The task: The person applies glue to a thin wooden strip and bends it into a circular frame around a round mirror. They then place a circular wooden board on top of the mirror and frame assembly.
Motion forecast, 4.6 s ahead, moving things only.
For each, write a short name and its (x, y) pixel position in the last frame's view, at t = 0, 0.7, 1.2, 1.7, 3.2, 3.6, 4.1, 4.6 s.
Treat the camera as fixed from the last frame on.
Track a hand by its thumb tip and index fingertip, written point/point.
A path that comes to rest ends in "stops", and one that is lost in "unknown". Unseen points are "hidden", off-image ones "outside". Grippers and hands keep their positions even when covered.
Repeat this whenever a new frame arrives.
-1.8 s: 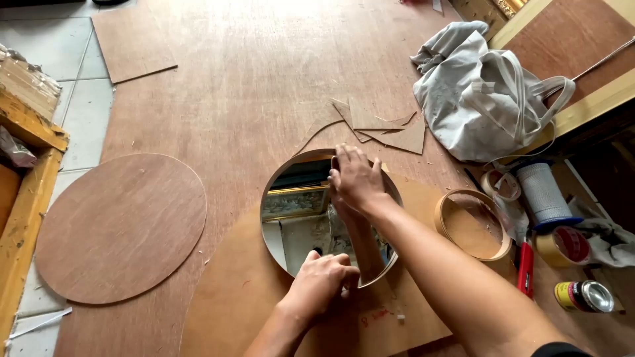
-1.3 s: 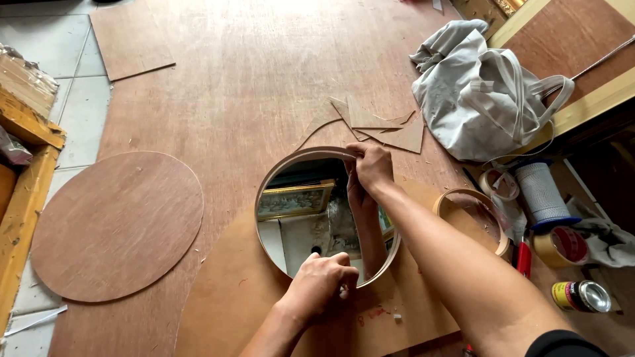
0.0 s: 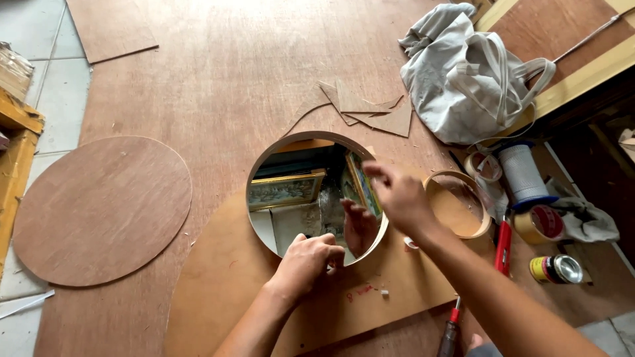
large thin wooden strip hoop: (317, 200) (318, 201) (318, 201) (319, 199) (317, 199) (319, 202) (320, 200) (332, 188)
small white glue bottle: (411, 244) (411, 244) (411, 244) (411, 244) (436, 255) (435, 253) (424, 267) (413, 289)
left hand: (332, 265)/(336, 273) (337, 267)/(333, 272) (334, 269)/(332, 273) (333, 273)/(329, 271) (326, 282)/(319, 267) (327, 274)/(324, 273) (271, 210)/(242, 224) (263, 204)/(257, 217)
right hand: (375, 183)/(365, 165) (386, 200)/(395, 194) (389, 199)/(395, 185) (352, 270)/(346, 256) (431, 247)/(440, 238) (419, 238)/(430, 232) (412, 247)/(421, 239) (399, 266)/(405, 252)

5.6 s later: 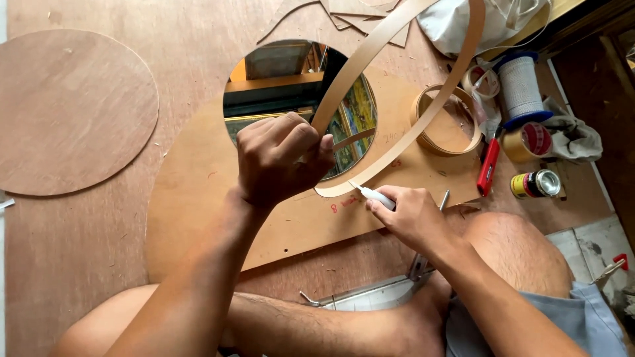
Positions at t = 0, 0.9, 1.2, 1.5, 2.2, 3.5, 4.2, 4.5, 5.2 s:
large thin wooden strip hoop: (392, 84) (407, 90) (406, 90) (408, 90) (406, 98) (376, 82) (371, 81) (368, 85) (338, 95)
small white glue bottle: (377, 197) (375, 198) (375, 198) (375, 198) (397, 181) (428, 169) stops
left hand: (328, 134)/(308, 155) (349, 148)/(325, 164) (350, 148)/(327, 163) (350, 148)/(326, 163) (344, 142)/(321, 159) (311, 114)/(290, 140) (304, 112)/(286, 137) (298, 111)/(283, 136) (272, 104)/(265, 124)
right hand: (370, 206)/(369, 203) (367, 203)/(369, 202) (367, 202)/(369, 203) (368, 202)/(369, 204) (390, 186)/(391, 178) (354, 190)/(351, 185) (374, 186)/(351, 182) (375, 180)/(373, 180) (358, 188)/(361, 182)

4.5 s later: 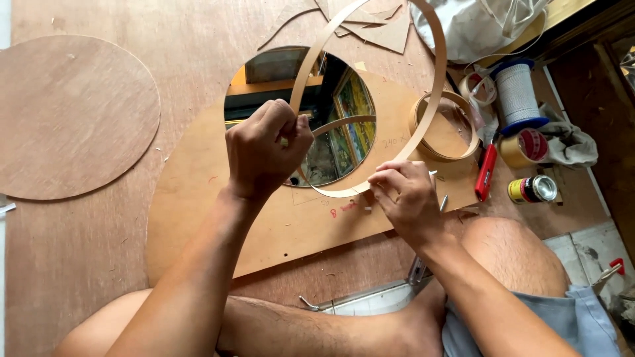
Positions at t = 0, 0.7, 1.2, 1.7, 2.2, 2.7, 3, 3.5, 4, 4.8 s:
large thin wooden strip hoop: (368, 91) (338, 101) (343, 100) (343, 99) (336, 100) (326, 102) (399, 37) (327, 89) (326, 62) (308, 41)
small white glue bottle: (432, 175) (432, 175) (432, 175) (432, 175) (432, 175) (432, 175) (432, 175) (432, 175) (432, 175) (419, 179)
left hand: (299, 117)/(284, 142) (274, 110)/(267, 129) (276, 112)/(270, 131) (277, 112)/(270, 130) (270, 107)/(264, 128) (239, 76)/(240, 86) (340, 129)/(340, 112) (350, 164)/(358, 162) (347, 179)/(355, 176) (336, 164)/(333, 173)
right hand: (375, 185)/(373, 184) (358, 192)/(360, 186) (356, 192)/(362, 192) (357, 190)/(362, 195) (357, 188)/(358, 188) (354, 179)/(353, 181) (384, 154)/(379, 144) (379, 164)/(371, 155) (375, 164)/(358, 164) (406, 185)/(412, 168)

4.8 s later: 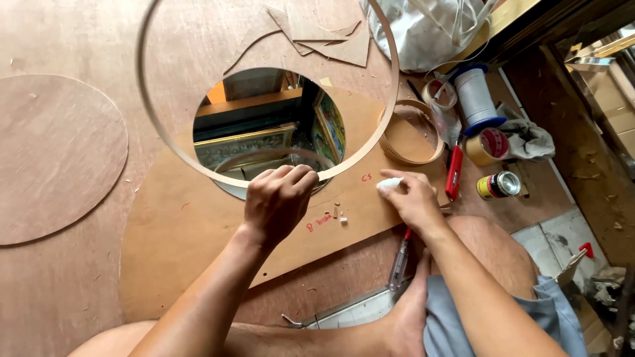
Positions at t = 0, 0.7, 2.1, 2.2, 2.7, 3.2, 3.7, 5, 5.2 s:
large thin wooden strip hoop: (268, 64) (313, 81) (315, 81) (308, 81) (315, 83) (290, 64) (345, 66) (256, 185) (258, 181)
small white glue bottle: (390, 184) (358, 196) (357, 198) (357, 199) (358, 200) (375, 186) (442, 152) (384, 176) (384, 176)
left hand: (308, 178)/(305, 187) (310, 185)/(308, 194) (313, 183)/(310, 196) (313, 183)/(310, 196) (315, 183)/(310, 197) (314, 177)/(307, 189) (336, 162)/(339, 168) (287, 251)/(282, 253) (286, 251)/(281, 248)
right hand: (381, 191)/(386, 174) (351, 200)/(352, 206) (351, 204)/(359, 212) (349, 203)/(358, 213) (351, 204)/(358, 212) (366, 194)/(360, 184) (423, 154)/(429, 140) (373, 178)/(377, 164) (374, 178)/(377, 164)

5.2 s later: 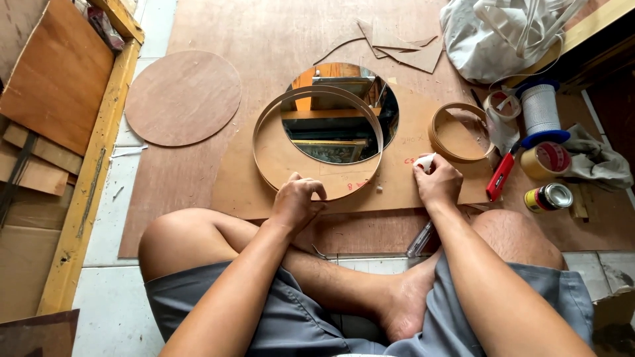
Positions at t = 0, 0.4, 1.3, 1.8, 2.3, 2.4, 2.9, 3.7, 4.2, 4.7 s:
large thin wooden strip hoop: (317, 144) (317, 143) (294, 127) (313, 148) (329, 178) (323, 170) (314, 151) (326, 177) (345, 196) (343, 152)
left hand: (325, 205)/(322, 200) (326, 201)/(325, 201) (315, 120)/(314, 118) (310, 144)/(312, 119) (329, 136)/(331, 114) (310, 123)/(314, 100) (316, 126)/(315, 100) (320, 119)/(317, 89) (347, 117)/(347, 98) (340, 140)/(340, 97)
right hand: (417, 167)/(422, 156) (416, 166)/(421, 154) (350, 142)/(342, 113) (377, 146)/(366, 106) (364, 140)/(364, 54) (394, 136)/(398, 62) (408, 101)/(405, 138) (496, 67)/(443, 125) (353, 117)/(357, 78) (390, 124)/(395, 101)

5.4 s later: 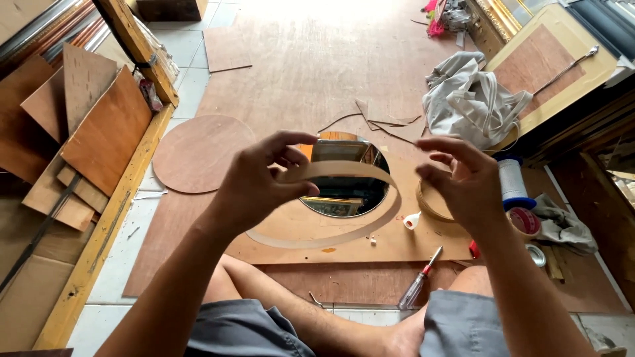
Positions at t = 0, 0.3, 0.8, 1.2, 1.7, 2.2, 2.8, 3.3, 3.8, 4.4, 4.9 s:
large thin wooden strip hoop: (322, 204) (328, 205) (333, 209) (323, 198) (260, 155) (269, 175) (273, 176) stops
tiny white glue cap: (373, 241) (373, 241) (373, 241) (373, 241) (372, 238) (372, 236) (400, 224) (426, 212) (423, 213) hidden hidden
left hand: (312, 190)/(314, 138) (333, 201)/(352, 146) (321, 192)/(326, 178) (310, 178)/(317, 159) (283, 177)/(279, 160) (295, 206)/(295, 199) (301, 210)/(300, 201) stops
right hand: (414, 168)/(420, 141) (362, 186)/(363, 147) (360, 188)/(360, 169) (369, 171)/(379, 145) (375, 235)/(374, 227) (373, 237)/(377, 238) (445, 209)/(439, 203) (430, 211)/(433, 192) (426, 212)/(428, 191) (421, 213)/(419, 209) (417, 214)/(417, 215)

